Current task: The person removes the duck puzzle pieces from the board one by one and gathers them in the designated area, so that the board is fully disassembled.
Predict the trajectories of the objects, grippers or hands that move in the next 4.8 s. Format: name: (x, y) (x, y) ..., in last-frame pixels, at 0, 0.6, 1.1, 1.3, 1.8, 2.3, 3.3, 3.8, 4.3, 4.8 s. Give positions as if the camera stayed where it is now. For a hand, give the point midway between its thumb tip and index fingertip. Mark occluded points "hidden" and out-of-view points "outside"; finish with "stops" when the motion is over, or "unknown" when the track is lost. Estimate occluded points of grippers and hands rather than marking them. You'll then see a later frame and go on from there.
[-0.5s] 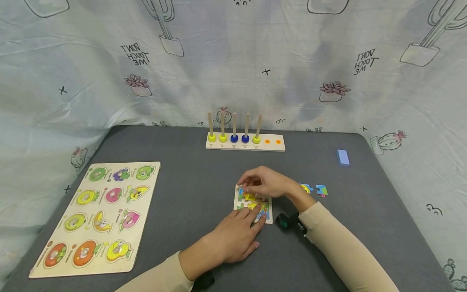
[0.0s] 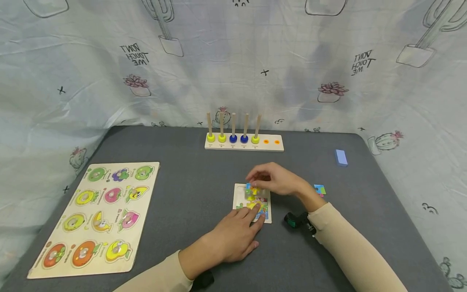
blue, green and yellow edge puzzle piece: (252, 190) (267, 186) (279, 192) (284, 195) (290, 201) stops
right hand: (247, 184) (263, 182) (276, 187) (281, 190) (286, 195) (287, 197) (279, 192) (268, 189) (255, 191) (251, 194)

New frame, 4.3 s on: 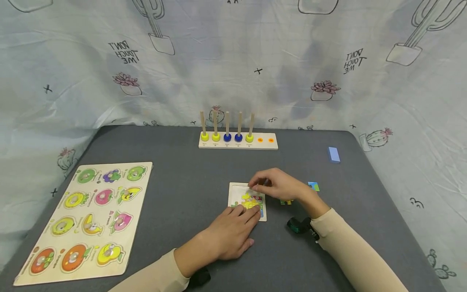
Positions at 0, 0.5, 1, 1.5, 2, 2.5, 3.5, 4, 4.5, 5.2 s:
yellow center puzzle piece: (247, 200) (247, 200) (248, 200) (247, 200) (247, 199) (253, 195) (277, 198) (291, 202) (301, 203) (303, 205)
right hand: (249, 189) (245, 193) (243, 194) (241, 195) (242, 193) (248, 188) (272, 189) (287, 193) (296, 195) (299, 198)

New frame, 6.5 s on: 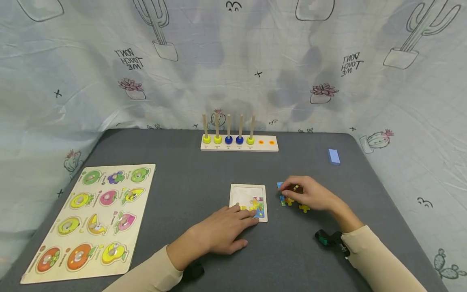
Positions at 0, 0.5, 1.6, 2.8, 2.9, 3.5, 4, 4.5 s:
pink, green and yellow edge puzzle piece: (258, 202) (258, 202) (257, 202) (258, 203) (258, 203) (262, 198) (281, 198) (297, 200)
right hand: (281, 194) (266, 191) (252, 198) (251, 203) (252, 203) (258, 195) (279, 196) (296, 199)

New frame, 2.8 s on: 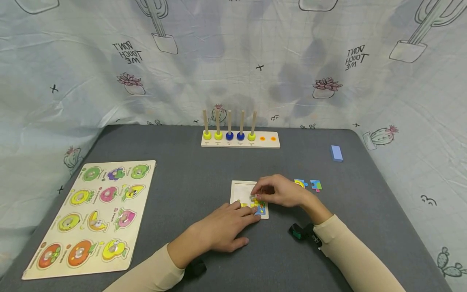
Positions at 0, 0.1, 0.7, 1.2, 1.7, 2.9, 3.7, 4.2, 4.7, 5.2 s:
pink, green and yellow edge puzzle piece: (259, 200) (259, 200) (263, 195) (283, 196) (299, 197) (323, 201) stops
left hand: (254, 231) (254, 231) (254, 231) (254, 231) (253, 231) (253, 231) (255, 232) (262, 239) stops
right hand: (253, 200) (253, 200) (260, 192) (280, 193) (298, 196) (319, 199) (318, 198) (304, 190) (275, 186) (259, 187)

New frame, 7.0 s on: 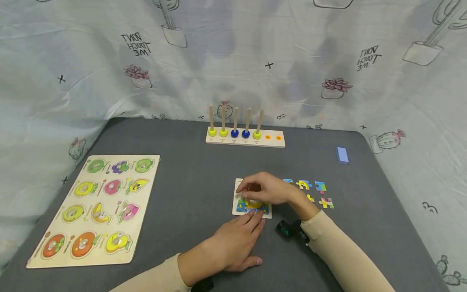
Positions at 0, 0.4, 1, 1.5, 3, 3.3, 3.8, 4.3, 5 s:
blue and green corner puzzle piece: (242, 205) (242, 205) (243, 204) (252, 199) (291, 212) (292, 216) stops
right hand: (238, 197) (238, 202) (239, 201) (249, 194) (288, 207) (289, 210) (288, 209) (289, 210) (275, 198)

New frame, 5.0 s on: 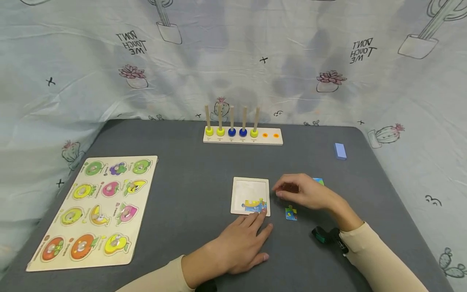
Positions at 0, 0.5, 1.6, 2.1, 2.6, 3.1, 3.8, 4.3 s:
yellow and blue edge puzzle piece: (250, 206) (250, 206) (251, 206) (252, 205) (252, 204) (253, 200) (272, 193) (291, 196)
left hand: (270, 243) (269, 243) (273, 238) (273, 234) (272, 237) (272, 238) (270, 242) (270, 242)
right hand: (274, 195) (263, 194) (244, 202) (242, 201) (244, 201) (246, 194) (269, 187) (287, 190)

